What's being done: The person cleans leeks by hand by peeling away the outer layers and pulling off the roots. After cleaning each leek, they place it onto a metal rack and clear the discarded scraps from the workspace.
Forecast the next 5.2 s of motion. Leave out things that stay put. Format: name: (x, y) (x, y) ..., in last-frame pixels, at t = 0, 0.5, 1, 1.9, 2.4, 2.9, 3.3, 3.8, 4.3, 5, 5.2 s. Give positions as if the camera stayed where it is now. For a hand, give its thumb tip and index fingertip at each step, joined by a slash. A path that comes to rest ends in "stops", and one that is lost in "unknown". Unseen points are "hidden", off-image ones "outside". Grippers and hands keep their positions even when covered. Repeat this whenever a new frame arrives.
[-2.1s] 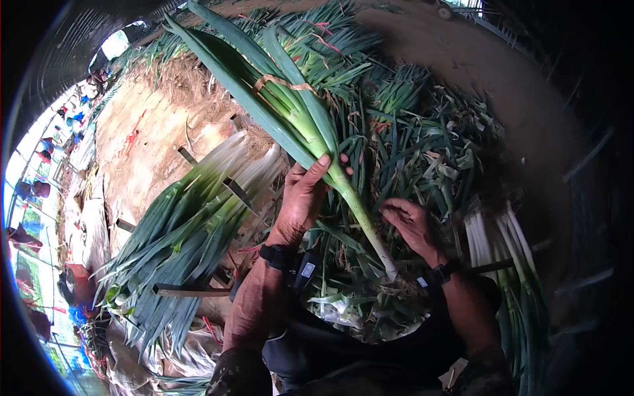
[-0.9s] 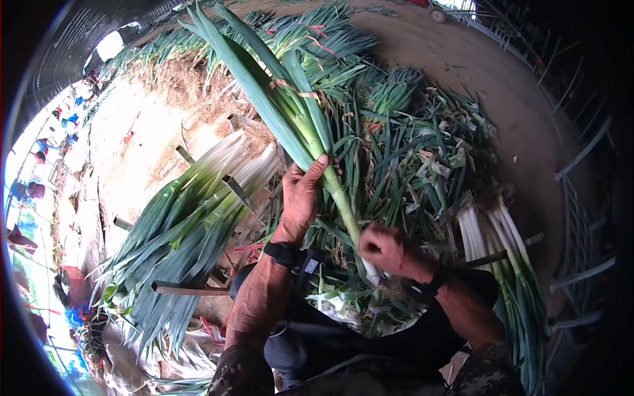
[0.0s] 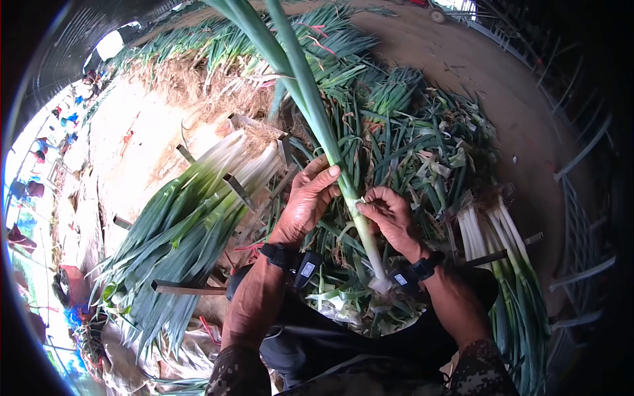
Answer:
large thick leek: (327, 147) (281, 138) (292, 153) (270, 145) (266, 147) (242, 151) (244, 163) (254, 161) (261, 173) (270, 175) (257, 172)
left hand: (335, 169)/(342, 158) (287, 144)/(289, 140) (305, 148)/(294, 142) (273, 142)/(273, 136) (270, 146)/(271, 140) (226, 142)/(235, 137) (224, 149)/(255, 132) (236, 148)/(262, 140) (231, 149)/(264, 136) (235, 157)/(280, 151) (219, 157)/(265, 149)
right hand: (363, 207)/(365, 201) (366, 311)/(370, 304) (334, 223)/(335, 211) (362, 270)/(365, 262) (369, 281)/(372, 278) (370, 254)/(369, 245) (348, 249)/(348, 238) (358, 247)/(356, 240) (367, 235)/(361, 236) (365, 239)/(363, 236) (392, 224)/(381, 229)

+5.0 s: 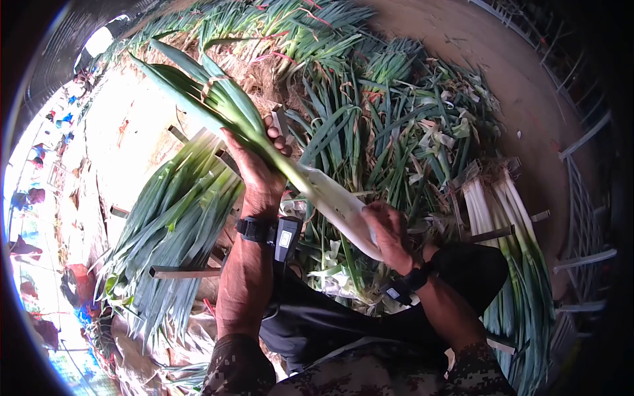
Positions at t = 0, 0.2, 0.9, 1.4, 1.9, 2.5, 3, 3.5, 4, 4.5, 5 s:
large thick leek: (260, 147) (245, 144) (231, 155) (229, 160) (228, 161) (232, 158) (229, 158) (225, 159) (244, 153) (290, 127) (304, 130)
left hand: (221, 130)/(270, 120) (204, 131)/(252, 119) (179, 142)/(223, 122) (186, 147)/(222, 129) (181, 154)/(214, 135) (185, 152)/(224, 131) (181, 143)/(221, 117) (175, 151)/(212, 121) (201, 136)/(259, 125) (351, 178)/(358, 178) (317, 148)/(317, 140)
right hand: (366, 211)/(363, 209) (394, 195)/(383, 200) (361, 242)/(365, 231) (353, 242)/(357, 236) (379, 247)/(382, 243) (364, 240)/(365, 231) (390, 222)/(390, 222) (361, 251)/(359, 228) (396, 249)/(393, 240) (343, 242)/(340, 236) (356, 247)/(355, 227)

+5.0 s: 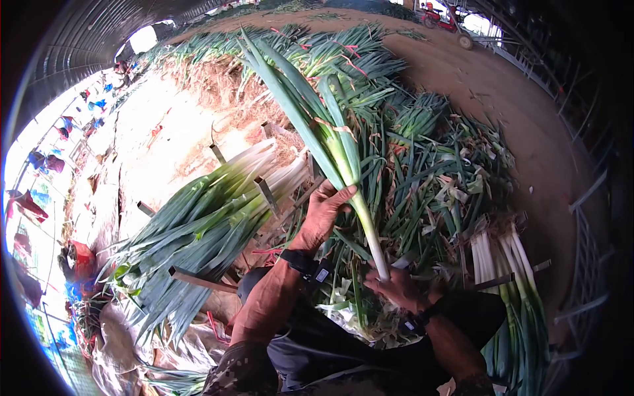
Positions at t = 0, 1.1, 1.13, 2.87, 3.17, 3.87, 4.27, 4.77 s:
large thick leek: (342, 173) (322, 171) (321, 169) (191, 173) (201, 181) (203, 180) (207, 181) (212, 182)
left hand: (353, 190)/(352, 184) (330, 176)/(329, 172) (328, 175)/(326, 171) (197, 175)/(198, 175) (214, 184)/(212, 181) (216, 178)/(213, 176) (220, 186)/(218, 182) (232, 191)/(228, 187)
right hand: (370, 279)/(371, 264) (396, 251)/(398, 234) (393, 257)/(393, 239) (410, 261)/(408, 260) (398, 264)/(396, 267) (385, 283)/(387, 286) (378, 277)/(378, 284) (371, 275)/(368, 278)

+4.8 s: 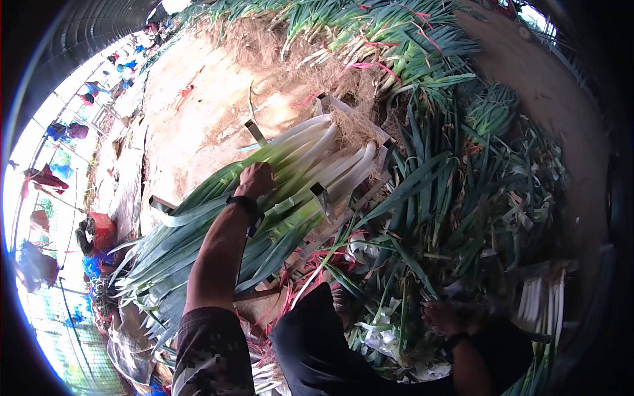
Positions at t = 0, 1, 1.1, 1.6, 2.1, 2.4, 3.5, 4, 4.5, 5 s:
large thick leek: (248, 176) (275, 170) (275, 170) (275, 170) (275, 170) (275, 170) hidden hidden hidden hidden
thin leek: hidden hidden hidden (437, 221) (437, 221) (437, 221) (437, 221) (437, 233) (506, 230) (432, 219)
bunch of leek peel and leaf scraps: (404, 319) (404, 319) (404, 319) (404, 319) (418, 348) (419, 337) (539, 218) (535, 230) stops
left hand: (274, 186)/(269, 181) (402, 157)/(413, 157) (444, 210)/(441, 202) (411, 278)/(412, 249) (421, 344)/(419, 330) (408, 328)/(391, 305) (415, 267)/(414, 267) (423, 283)/(412, 274) (505, 283)/(503, 274) (352, 272)/(351, 264)
right hand: (427, 308)/(422, 309) (496, 293)/(499, 276) (503, 299)/(505, 284) (497, 327)/(501, 313) (472, 327)/(474, 312) (441, 341)/(452, 334) (601, 224)/(602, 212) (514, 325)/(512, 312) (518, 307)/(511, 297) (485, 314)/(479, 303)

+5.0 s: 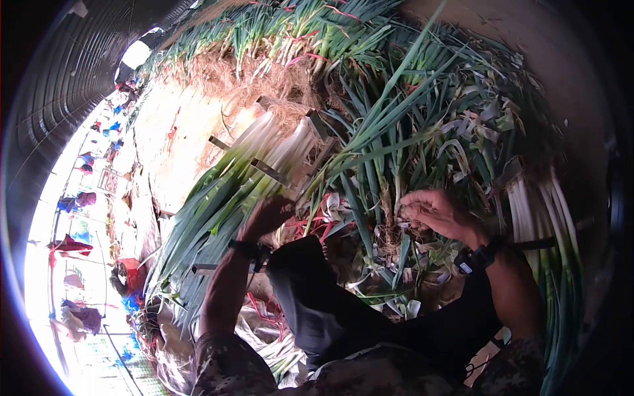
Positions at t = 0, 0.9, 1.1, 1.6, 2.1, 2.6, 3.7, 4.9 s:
thin leek: (352, 153) (418, 134) (441, 121) (385, 134) (373, 142) (328, 128) (353, 142) (326, 134)
left hand: (291, 211)/(291, 206) (361, 212)/(363, 204) (353, 191)/(355, 182) (386, 153)/(384, 142) (375, 158)/(377, 154) (329, 140)/(336, 138) (354, 147)/(358, 144) (318, 136)/(334, 123)
right hand: (407, 212)/(405, 206) (411, 143)/(402, 137) (439, 137)/(429, 127) (391, 192)/(385, 185) (387, 174)/(379, 178) (419, 207)/(425, 210) (370, 175)/(370, 174) (366, 178)/(365, 168)

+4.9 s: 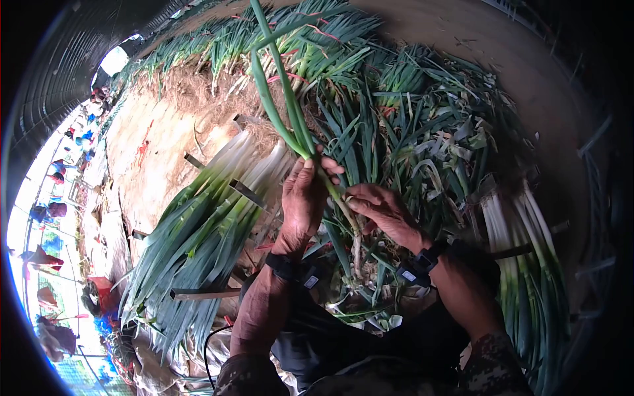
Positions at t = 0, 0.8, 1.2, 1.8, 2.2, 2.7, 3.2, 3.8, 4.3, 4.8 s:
thin leek: (310, 156) (254, 156) (251, 161) (205, 181) (203, 188) (208, 190) (202, 193) (191, 195) (189, 184) (141, 336)
left hand: (308, 160)/(323, 147) (253, 157)/(266, 145) (246, 160)/(257, 149) (192, 178)/(198, 163) (195, 183)/(201, 166) (200, 180)/(202, 166) (190, 183)/(190, 172) (180, 191)/(183, 181) (186, 182)/(198, 176) (142, 335)/(141, 329)
right hand: (354, 202)/(351, 191) (390, 292)/(395, 285) (335, 249)/(335, 243) (383, 291)/(386, 281) (336, 253)/(335, 236) (344, 226)/(337, 228) (384, 237)/(379, 226) (380, 257)/(372, 243) (411, 244)/(407, 242) (385, 267)/(385, 268)

